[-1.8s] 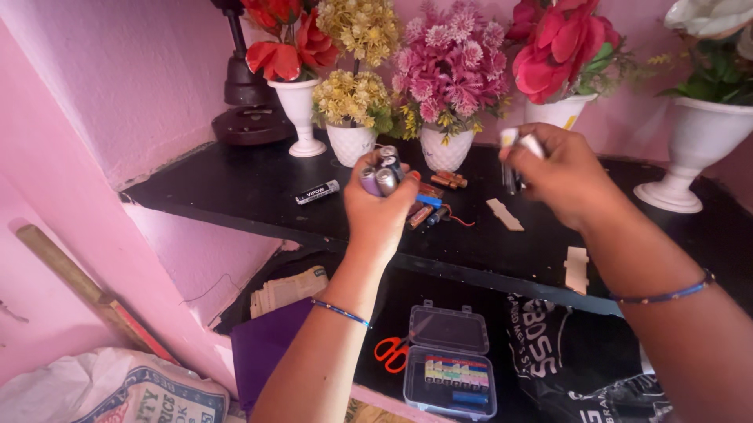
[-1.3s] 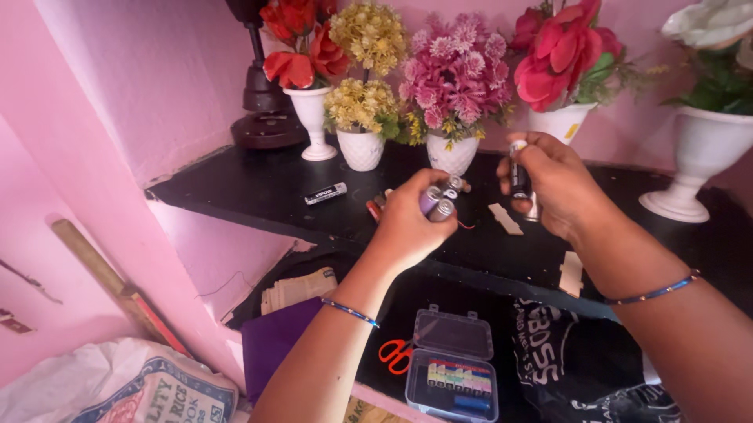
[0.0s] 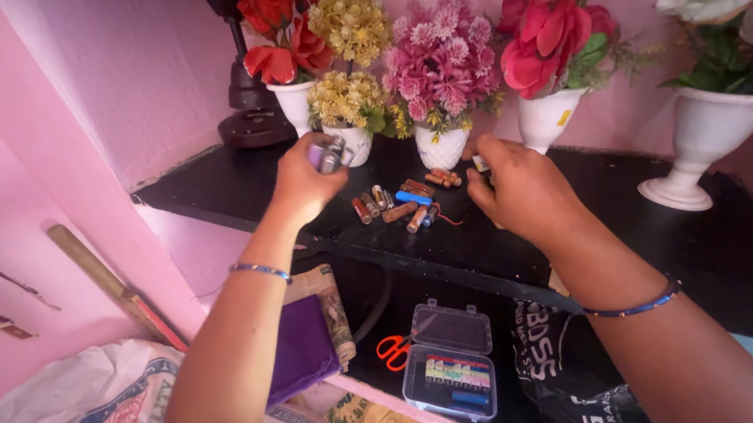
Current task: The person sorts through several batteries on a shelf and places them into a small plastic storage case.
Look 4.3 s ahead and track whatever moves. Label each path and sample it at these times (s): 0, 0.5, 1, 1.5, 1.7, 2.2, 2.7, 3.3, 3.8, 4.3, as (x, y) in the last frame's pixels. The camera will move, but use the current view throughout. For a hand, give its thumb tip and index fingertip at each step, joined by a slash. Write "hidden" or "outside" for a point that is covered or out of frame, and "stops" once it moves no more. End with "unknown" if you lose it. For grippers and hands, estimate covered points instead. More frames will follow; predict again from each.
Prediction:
bunch of purple and silver batteries: (326, 156) (336, 174) (340, 174) (341, 173) (342, 174) (347, 171) (350, 177) (348, 178) stops
bunch of black and white batteries: (481, 165) (483, 166) (488, 161) (507, 178) (525, 217) (445, 408) (472, 364) (448, 381) (440, 389) (429, 391)
black battery with white end: (346, 156) (357, 176) (359, 173) (361, 174) (362, 175) (366, 173) (366, 177) (360, 178) hidden hidden
left hand: (344, 172)/(330, 146) (360, 191)/(347, 164) (365, 195)/(344, 162) (363, 191)/(345, 160) (366, 190)/(346, 160) (367, 191)/(346, 158) (367, 189)/(350, 177) (366, 187)/(350, 173) (366, 184)/(351, 186) (363, 182)/(353, 187)
right hand: (469, 176)/(474, 155) (469, 178)/(474, 157) (476, 166)/(480, 156) (487, 170)/(496, 164) (509, 205)/(519, 199) (463, 380)/(444, 378) (466, 348)/(463, 338) (457, 395)/(447, 375) (444, 395)/(432, 379) (446, 383)/(443, 382)

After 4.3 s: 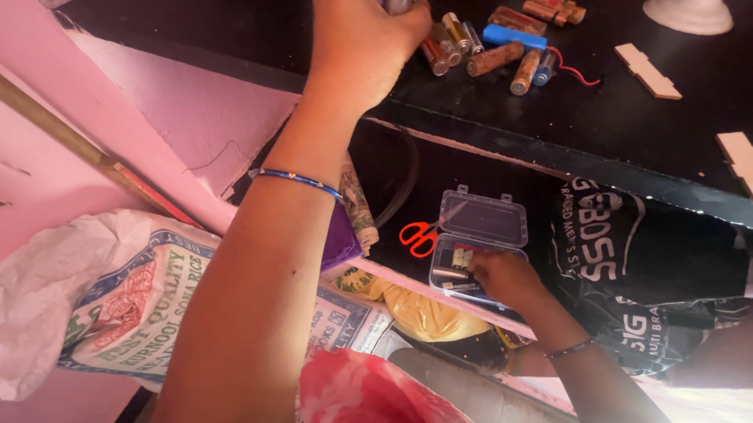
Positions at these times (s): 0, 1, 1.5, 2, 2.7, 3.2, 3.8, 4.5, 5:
bunch of purple and silver batteries: (395, 5) (401, 2) outside outside outside outside outside outside outside
black battery with white end: hidden hidden hidden outside outside outside outside outside (443, 54)
left hand: (424, 4)/(406, 14) (424, 16)/(400, 4) (420, 16)/outside (425, 16)/outside (425, 15)/outside (427, 8)/outside (425, 8)/outside (426, 7)/outside (454, 40)/outside
right hand: (477, 273)/(474, 271) (451, 273)/(442, 263) (475, 253)/(469, 248) (453, 285)/(442, 283) (502, 288)/(496, 287) (504, 283)/(492, 277) (475, 288)/(448, 277) (470, 267)/(448, 260) (464, 24)/outside

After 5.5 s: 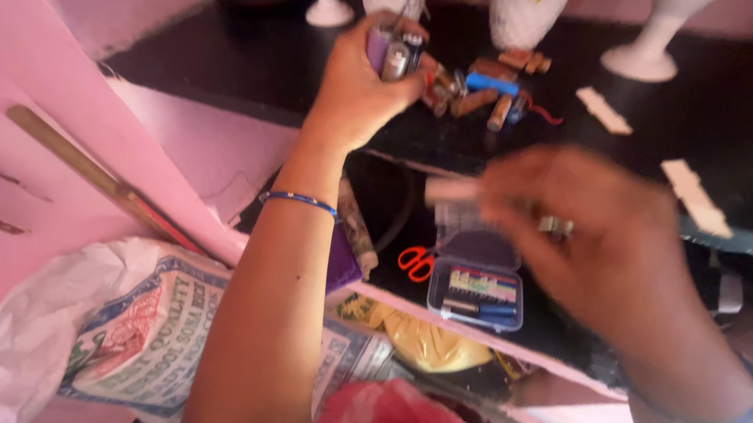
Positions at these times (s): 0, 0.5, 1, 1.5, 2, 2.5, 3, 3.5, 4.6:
bunch of purple and silver batteries: (391, 53) (402, 58) (404, 63) (397, 62) (404, 65) (404, 65) (401, 63) (403, 70) (405, 68)
black battery with white end: (453, 189) (448, 277) (464, 265) (442, 283) (443, 287) (439, 287) stops
left hand: (428, 77)/(422, 39) (430, 75)/(407, 45) (433, 73)/(408, 67) (425, 70)/(410, 68) (428, 70)/(411, 72) (431, 70)/(414, 67) (431, 67)/(400, 48) (431, 66)/(411, 67) (429, 65)/(412, 69)
right hand: (489, 218)/(489, 199) (449, 274)/(445, 269) (464, 265)/(468, 255) (443, 301)/(446, 294) (440, 294)/(443, 280) (437, 308)/(446, 287) (444, 297)/(444, 284) (444, 305)/(444, 288) (478, 302)/(469, 294)

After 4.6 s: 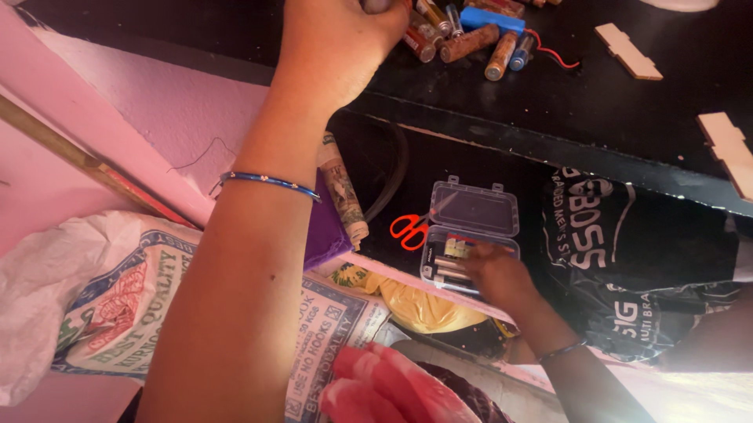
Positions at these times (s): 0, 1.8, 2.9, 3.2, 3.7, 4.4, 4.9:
bunch of purple and silver batteries: (375, 4) hidden outside outside outside outside (365, 2)
black battery: hidden hidden (388, 7) (399, 12) (442, 205) (493, 276) (487, 276)
left hand: outside/(385, 4) outside/(389, 4) (414, 9)/outside (416, 26)/outside outside outside outside/(378, 12)
right hand: (472, 270)/(463, 263) (508, 286)/(496, 281) (431, 262)/(423, 247) (443, 77)/outside (481, 226)/(496, 204) (511, 285)/(509, 277) (511, 290)/(500, 281)

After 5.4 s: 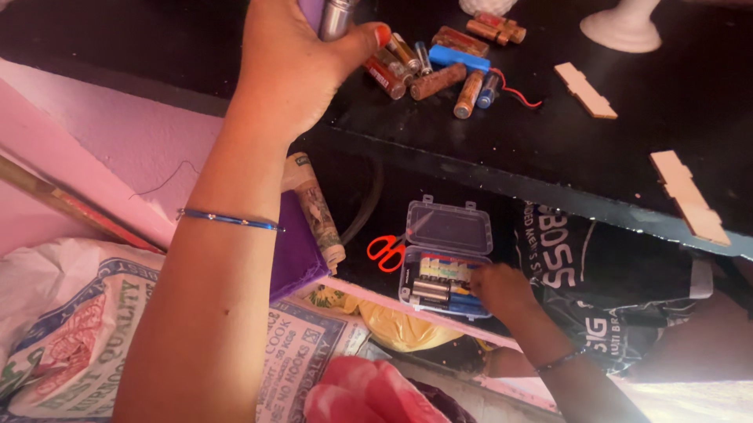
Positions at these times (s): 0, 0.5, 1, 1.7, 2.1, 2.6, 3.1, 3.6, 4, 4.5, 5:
bunch of purple and silver batteries: (326, 15) (328, 12) (339, 13) (330, 16) (327, 10) (330, 12) (327, 11) (328, 11) (322, 7) (334, 26) (355, 280)
left hand: (379, 29)/(343, 3) (380, 25)/outside (383, 35)/(345, 14) (381, 32)/outside (379, 32)/(341, 4) (383, 29)/outside (376, 31)/(336, 0) (379, 30)/(339, 0) (374, 30)/(340, 3) (381, 43)/(350, 15) (382, 288)/(374, 274)
right hand: (477, 284)/(479, 286) (489, 269)/(480, 257) (483, 306)/(469, 282) (479, 325)/(466, 295) (474, 316)/(465, 292) (452, 322)/(461, 280) (423, 290)/(434, 244) (423, 288)/(432, 243) (423, 281)/(430, 242) (434, 278)/(430, 246) (436, 273)/(433, 243)

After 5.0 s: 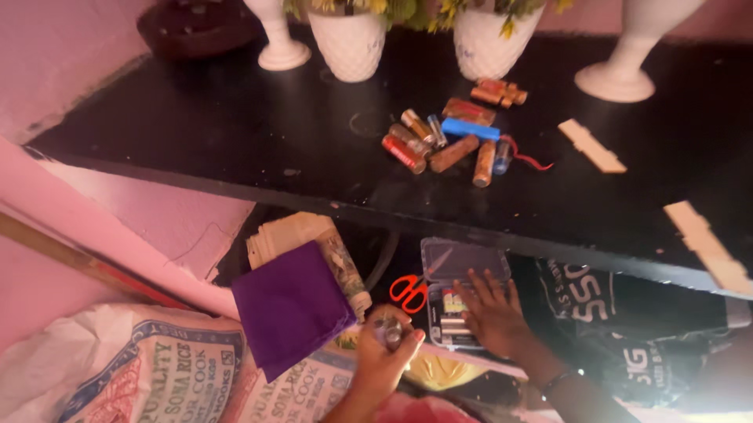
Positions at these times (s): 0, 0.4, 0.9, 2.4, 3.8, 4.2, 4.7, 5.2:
bunch of purple and silver batteries: (389, 334) (414, 342) (424, 301) (439, 313) (477, 313) (502, 323) (500, 319) (500, 326)
left hand: (418, 339)/(408, 325) (415, 331)/(417, 320) (433, 312)/(431, 294) (451, 324)/(439, 309) (482, 328)/(480, 312) (495, 322)/(507, 319) (494, 323)/(507, 319) (493, 343)/(502, 324)
right hand: (464, 312)/(457, 280) (467, 318)/(461, 286) (468, 323)/(460, 291) (546, 295)/(531, 273) (531, 341)/(521, 328) (530, 342)/(524, 323) (519, 345)/(516, 327) (516, 346)/(519, 317)

